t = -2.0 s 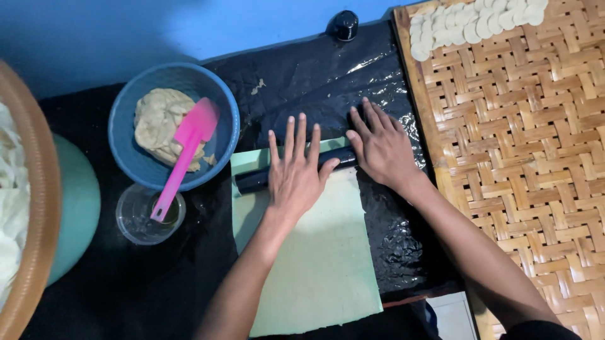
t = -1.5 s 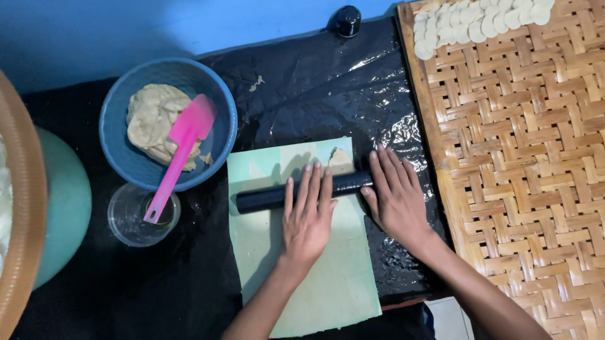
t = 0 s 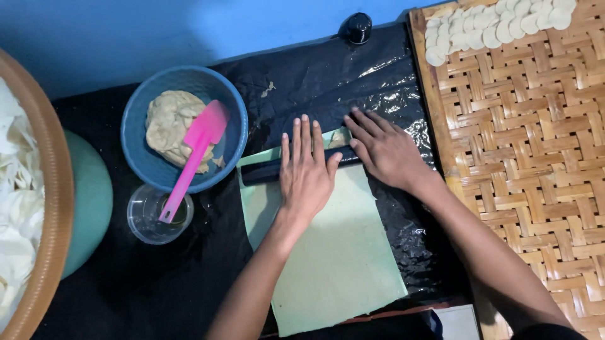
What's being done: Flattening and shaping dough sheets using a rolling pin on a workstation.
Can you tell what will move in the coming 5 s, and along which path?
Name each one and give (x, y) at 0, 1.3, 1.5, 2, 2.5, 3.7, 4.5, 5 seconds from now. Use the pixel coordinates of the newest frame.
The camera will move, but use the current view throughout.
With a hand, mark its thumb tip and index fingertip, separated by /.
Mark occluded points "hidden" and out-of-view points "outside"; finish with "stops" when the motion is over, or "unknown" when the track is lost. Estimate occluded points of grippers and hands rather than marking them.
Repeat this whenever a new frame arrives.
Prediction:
black rolling pin: (323, 161) (330, 161) (330, 179) (325, 170) (327, 190) (325, 177) (327, 157) (322, 190)
green board covered with a thin dough sheet: (320, 232) (313, 250) stops
left hand: (338, 155)/(313, 123) (343, 159)/(325, 125) (339, 196)/(325, 161) (341, 158)/(321, 130) (338, 201)/(324, 168) (327, 190)/(324, 161) (327, 174)/(323, 141) (321, 203)/(319, 177)
right hand: (355, 143)/(349, 116) (370, 137)/(375, 112) (367, 172)/(378, 136) (364, 143)/(369, 114) (363, 182)/(372, 149) (355, 187)/(365, 147) (365, 165)/(367, 129) (375, 202)/(375, 177)

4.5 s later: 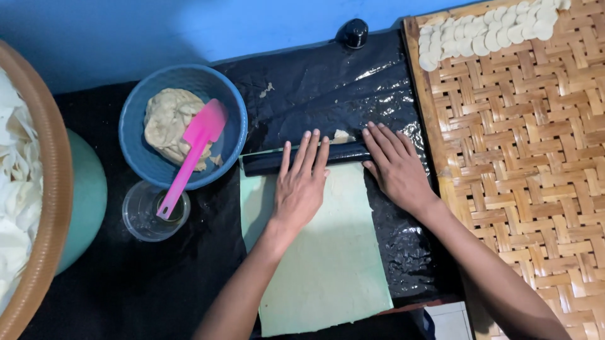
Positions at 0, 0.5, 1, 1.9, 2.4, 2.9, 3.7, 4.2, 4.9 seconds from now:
black rolling pin: (327, 155) (323, 187) (324, 147) (333, 200) (339, 168) (338, 151) (343, 110) (333, 109) (300, 145)
small scrap of dough: (342, 137) (342, 137) (342, 137) (342, 137) (342, 137) (342, 137) (342, 137) (339, 147) (326, 162)
left hand: (328, 171)/(325, 139) (321, 200)/(320, 174) (325, 161)/(322, 129) (325, 217)/(332, 191) (337, 182)/(328, 150) (343, 121)/(322, 88) (330, 133)/(316, 113) (314, 135)/(298, 119) (281, 175)/(275, 167)
right hand: (364, 163)/(366, 129) (374, 198)/(374, 174) (363, 129)/(369, 110) (376, 205)/(381, 175) (367, 174)/(375, 144) (363, 121)/(369, 95) (399, 122)/(415, 99) (351, 139)/(352, 141) (332, 159)/(332, 145)

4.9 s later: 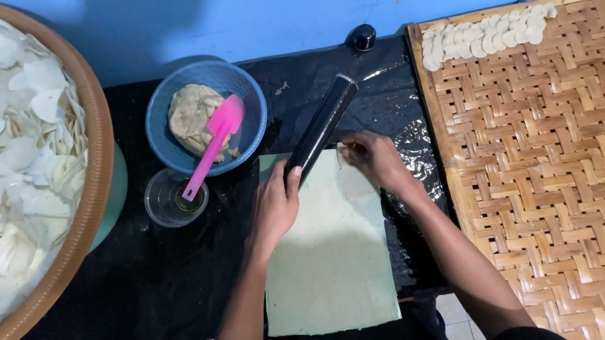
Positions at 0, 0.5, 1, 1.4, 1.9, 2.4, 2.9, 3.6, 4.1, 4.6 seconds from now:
black rolling pin: (315, 140) (314, 163) (321, 186) (327, 161) (335, 154) (335, 173) (337, 158) (337, 143) (342, 138) (342, 119)
small scrap of dough: (342, 154) (340, 150) (339, 147) (339, 147) (339, 147) (339, 147) (339, 147) hidden hidden (350, 133)
left hand: (298, 168)/(290, 162) (308, 198)/(288, 181) (324, 201)/(313, 175) (329, 178)/(324, 151) (345, 146)/(322, 114) (341, 188)/(326, 154) (349, 166)/(327, 131) (347, 111)/(320, 81) (340, 150)/(326, 127) (324, 123)/(309, 116)
right hand: (344, 155)/(343, 143) (336, 161)/(330, 153) (414, 145)/(411, 141) (364, 165)/(365, 142) (362, 141)/(365, 116) (361, 177)/(371, 145) (360, 161)/(374, 127) (358, 109)/(367, 87) (375, 80)/(380, 71) (377, 124)/(378, 112)

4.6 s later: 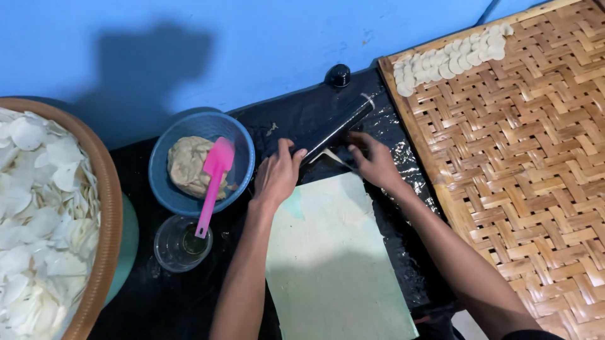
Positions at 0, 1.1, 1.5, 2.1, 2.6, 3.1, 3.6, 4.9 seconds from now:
black rolling pin: (319, 144) (322, 126) (296, 148) (236, 288) (269, 245) (271, 243) (275, 245) (315, 181)
small scrap of dough: (331, 155) (358, 164) (358, 168) (365, 164) (388, 156) (323, 184) (315, 192) hidden
green board covered with a thin dough sheet: (333, 265) (333, 265) (333, 265) (333, 265) (349, 239) (344, 236) stops
left hand: (302, 149)/(289, 144) (312, 147)/(301, 120) (301, 180)/(279, 153) (266, 318)/(245, 308) (291, 267)/(278, 252) (293, 264)/(280, 248) (295, 266)/(283, 253) (316, 180)/(299, 155)
right hand: (353, 144)/(353, 133) (363, 160)/(353, 155) (360, 175)/(359, 165) (363, 169)/(364, 167) (389, 161)/(390, 158) (328, 187)/(327, 179) (334, 210)/(321, 194) (338, 162)/(339, 135)

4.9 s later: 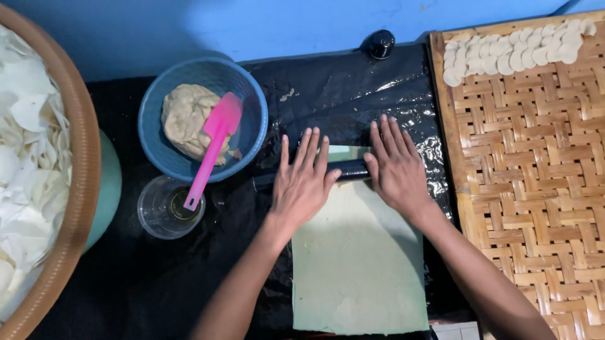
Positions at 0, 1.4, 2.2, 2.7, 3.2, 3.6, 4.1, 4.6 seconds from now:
black rolling pin: (337, 172) (339, 179) (339, 196) (336, 181) (338, 160) (331, 190) (336, 160) (337, 156)
left hand: (338, 171)/(324, 139) (344, 167)/(318, 133) (333, 213)/(322, 187) (339, 183)/(313, 153) (331, 126)/(298, 92) (321, 209)/(311, 184) (329, 144)/(309, 117) (327, 114)/(313, 88)
right hand: (368, 155)/(375, 123) (361, 158)/(369, 125) (363, 200)/(372, 168) (357, 171)/(360, 141) (348, 120)/(352, 91) (347, 178)/(359, 143) (348, 142)/(357, 113) (351, 107)/(363, 82)

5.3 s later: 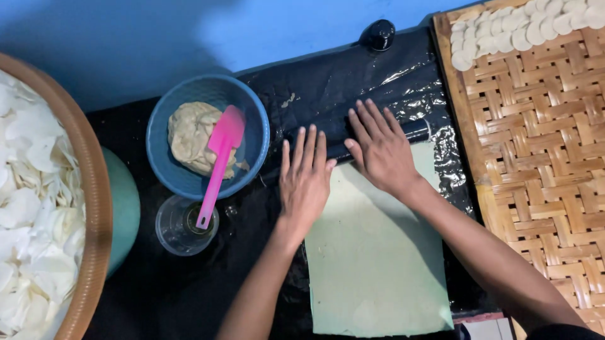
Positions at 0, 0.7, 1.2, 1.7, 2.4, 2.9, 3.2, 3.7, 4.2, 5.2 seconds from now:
black rolling pin: (346, 153) (349, 128) (346, 98) (320, 117) (330, 133) (361, 180) (355, 179) (358, 169) (358, 152) (349, 109)
small scrap of dough: hidden hidden (347, 124) (356, 153) (357, 160) (355, 153) (355, 153) (355, 153) (355, 153) (345, 133)
left hand: (333, 162)/(321, 133) (328, 154)/(317, 122) (321, 137)/(309, 120) (305, 154)/(300, 142) (322, 182)/(305, 156) (340, 204)/(332, 176) (342, 196)/(337, 168) (353, 169)/(327, 136) (350, 129)/(323, 99) (328, 137)/(311, 124)
right hand: (349, 141)/(353, 114) (349, 85)/(355, 65) (357, 122)/(356, 105) (364, 154)/(365, 147) (370, 156)/(366, 147) (409, 175)/(409, 160) (387, 175)/(389, 144) (387, 156)/(396, 124) (381, 114)/(388, 85) (419, 87)/(419, 79)

